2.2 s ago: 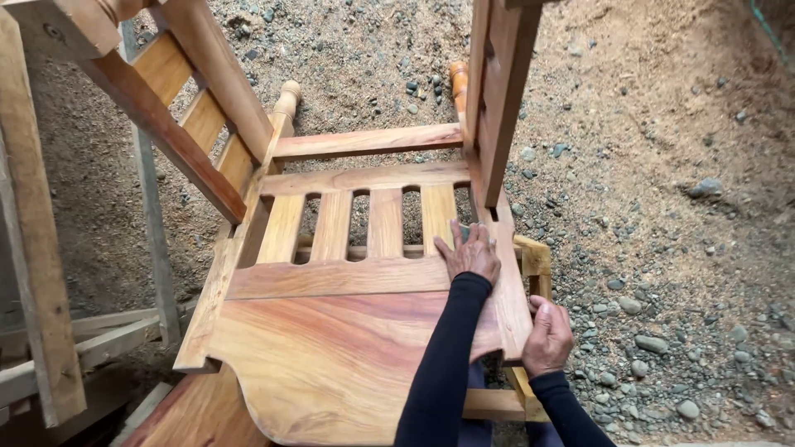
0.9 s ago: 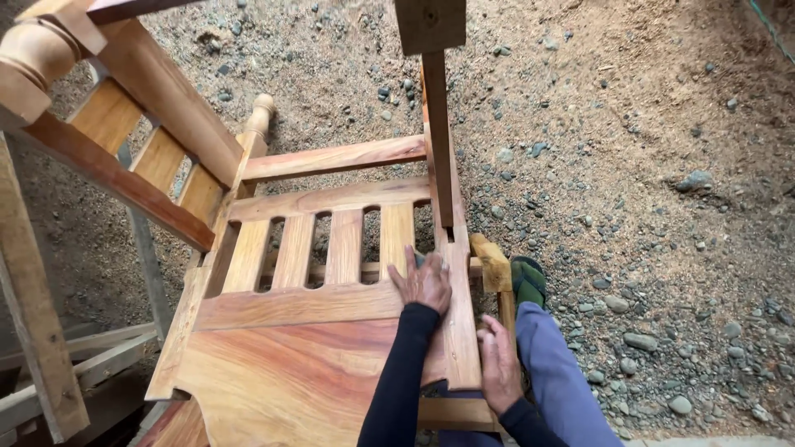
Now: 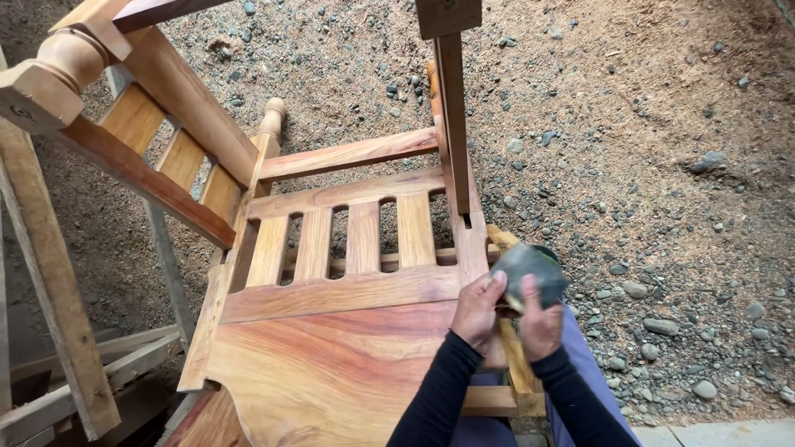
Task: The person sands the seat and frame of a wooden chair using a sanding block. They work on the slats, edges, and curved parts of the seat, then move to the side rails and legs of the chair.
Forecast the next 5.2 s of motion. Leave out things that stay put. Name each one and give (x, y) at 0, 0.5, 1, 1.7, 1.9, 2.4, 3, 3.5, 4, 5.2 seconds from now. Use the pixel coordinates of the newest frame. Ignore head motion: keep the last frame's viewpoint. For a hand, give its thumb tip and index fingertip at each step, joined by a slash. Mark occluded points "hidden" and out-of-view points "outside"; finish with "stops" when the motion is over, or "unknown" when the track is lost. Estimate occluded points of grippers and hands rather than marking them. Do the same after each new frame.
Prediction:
dark grey sanding block: (527, 276) (494, 311) (493, 293) (485, 251) (488, 265) (486, 250) (487, 243) (491, 242) (491, 248) (483, 246)
left hand: (483, 270)/(494, 268) (418, 253)/(399, 236) stops
right hand: (521, 290)/(515, 285) (488, 314)/(487, 292) (490, 282)/(485, 275) (481, 259)/(478, 257) (483, 268)/(480, 263) (476, 252)/(476, 252) (485, 246)/(485, 238) (489, 238)/(498, 237) (489, 246)/(490, 236) (477, 248)/(484, 231)

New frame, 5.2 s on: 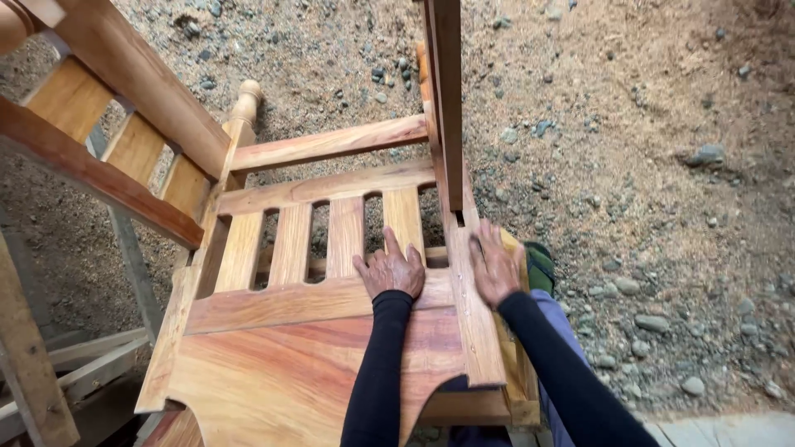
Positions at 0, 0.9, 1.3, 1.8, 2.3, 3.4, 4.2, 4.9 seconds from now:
dark grey sanding block: (479, 242) (482, 259) (493, 301) (492, 302) (509, 369) (388, 334) (186, 377) (182, 405)
left hand: (412, 248)/(385, 227) (410, 244)/(381, 222) (411, 243)/(382, 222) (412, 251)/(381, 233) (440, 426)/(434, 374) (394, 337)/(381, 305) (191, 381)/(177, 358) (189, 399)/(174, 381)
right hand: (473, 244)/(480, 226) (483, 267)/(481, 244) (488, 303)/(485, 273) (488, 306)/(487, 278) (533, 356)/(514, 344) (428, 253)/(456, 198) (363, 308)/(378, 265) (281, 285)/(299, 268)

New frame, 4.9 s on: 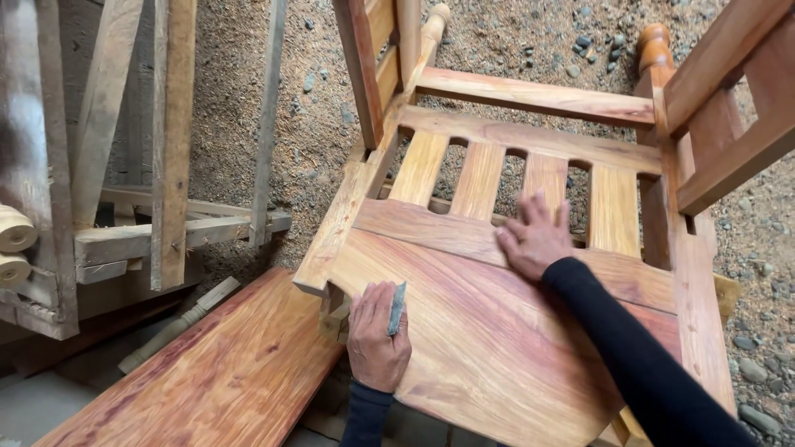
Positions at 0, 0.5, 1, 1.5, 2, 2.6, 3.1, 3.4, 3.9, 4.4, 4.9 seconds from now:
dark grey sanding block: (394, 309) (397, 308) (402, 309) (405, 306) (425, 325) (470, 238) (496, 226) (500, 227) (501, 226) (498, 223) (492, 220)
left hand: (403, 306)/(391, 282) (405, 306)/(393, 282) (412, 311)/(402, 284) (415, 308)/(407, 283) (430, 326)/(424, 295) (498, 253)/(496, 243) (522, 244)/(521, 228) (524, 244)/(525, 227) (530, 240)/(525, 229) (522, 244)/(522, 237) (521, 238)/(522, 235)
right hand: (499, 230)/(507, 220) (467, 264)/(496, 223) (513, 243)/(536, 207) (514, 281)/(529, 240) (525, 227)/(572, 197) (548, 225)/(569, 213) (552, 226)/(569, 232) (558, 227)/(566, 232) stops

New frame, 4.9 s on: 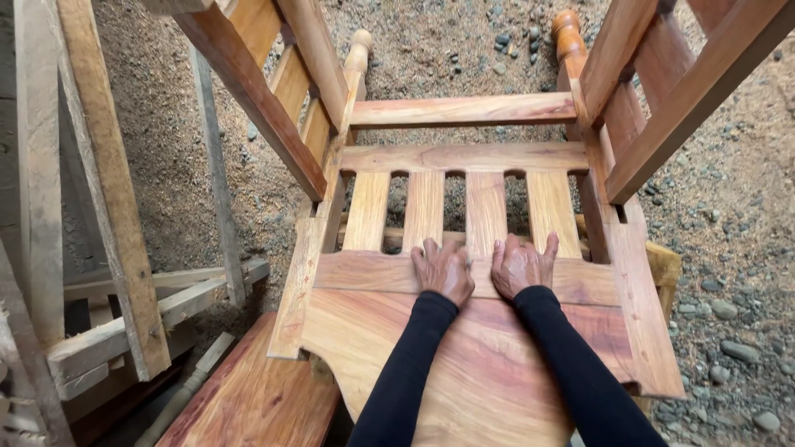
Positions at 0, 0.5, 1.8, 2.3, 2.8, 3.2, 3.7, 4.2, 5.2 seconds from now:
dark grey sanding block: (434, 253) (437, 247) (446, 252) (443, 226) (342, 243) (256, 337) (266, 315) (270, 366) (282, 312)
left hand: (463, 266)/(463, 262) (462, 261)/(462, 258) (474, 255)/(467, 243) (469, 229)/(465, 224) (377, 254)/(363, 232) (290, 351)/(294, 334) (267, 301)/(281, 307) (266, 350)/(284, 328) (276, 301)/(292, 279)
right hand: (500, 244)/(510, 249) (498, 240)/(508, 246) (500, 243)/(509, 248) (502, 243)/(508, 248) (483, 256)/(497, 227) (402, 318)/(409, 273) (364, 291)/(371, 251) (376, 289)/(381, 251) (384, 264)/(403, 240)

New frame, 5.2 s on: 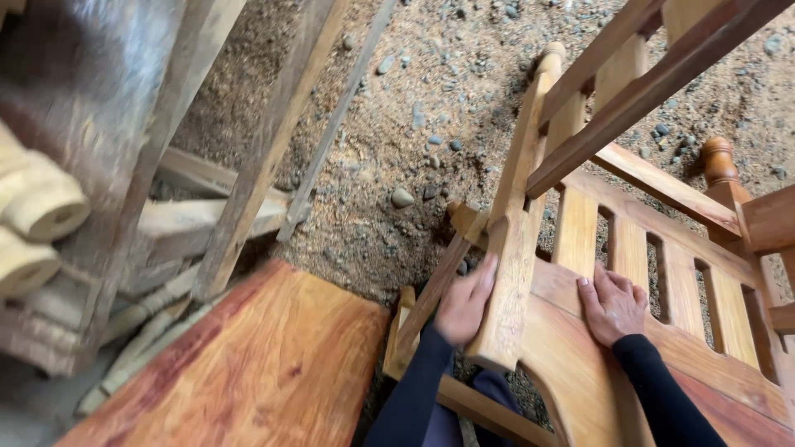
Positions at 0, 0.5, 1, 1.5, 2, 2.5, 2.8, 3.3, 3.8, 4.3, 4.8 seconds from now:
dark grey sanding block: (473, 286) (480, 252) (494, 182) (507, 150) (499, 133) (507, 149) (501, 156) (487, 184) (511, 218) (598, 242) (556, 200)
left hand: (490, 273)/(492, 254) (506, 277)/(512, 256) (506, 212)/(514, 189) (522, 175)/(530, 159) (510, 156)/(524, 138) (525, 163)/(530, 154) (516, 173)/(523, 159) (496, 217)/(515, 188) (529, 253)/(531, 229) (574, 226)/(581, 230) (520, 200)/(504, 177)
right hand: (583, 283)/(596, 266) (578, 273)/(581, 285) (581, 267)/(582, 282) (584, 266)/(583, 282) (590, 267)/(592, 282) (590, 272)/(590, 283) (587, 269)/(586, 283) (585, 271)/(583, 284) (587, 272)/(582, 285) (600, 279)/(646, 234) (561, 222)/(557, 189)

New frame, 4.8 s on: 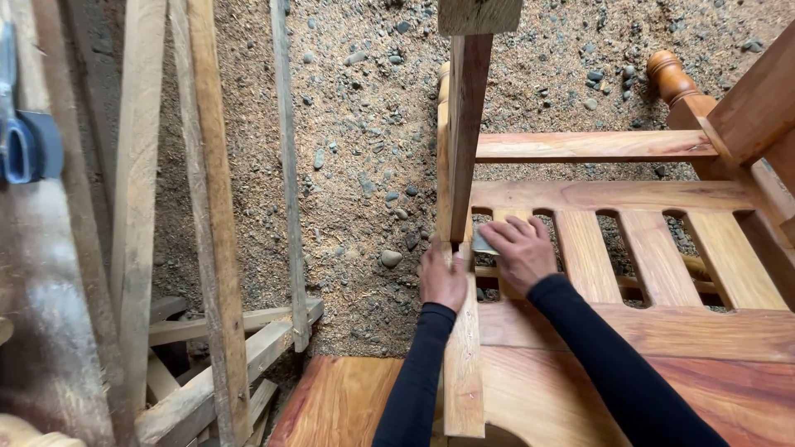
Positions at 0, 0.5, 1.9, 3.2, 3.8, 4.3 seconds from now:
dark grey sanding block: (487, 238) (489, 229) (492, 225) (499, 245) (500, 251) (495, 262)
right hand: (503, 255)/(481, 229) (476, 250)/(469, 232) (475, 248)/(470, 225) (474, 261)/(466, 241) (474, 252)/(466, 240) (479, 266)/(472, 253)

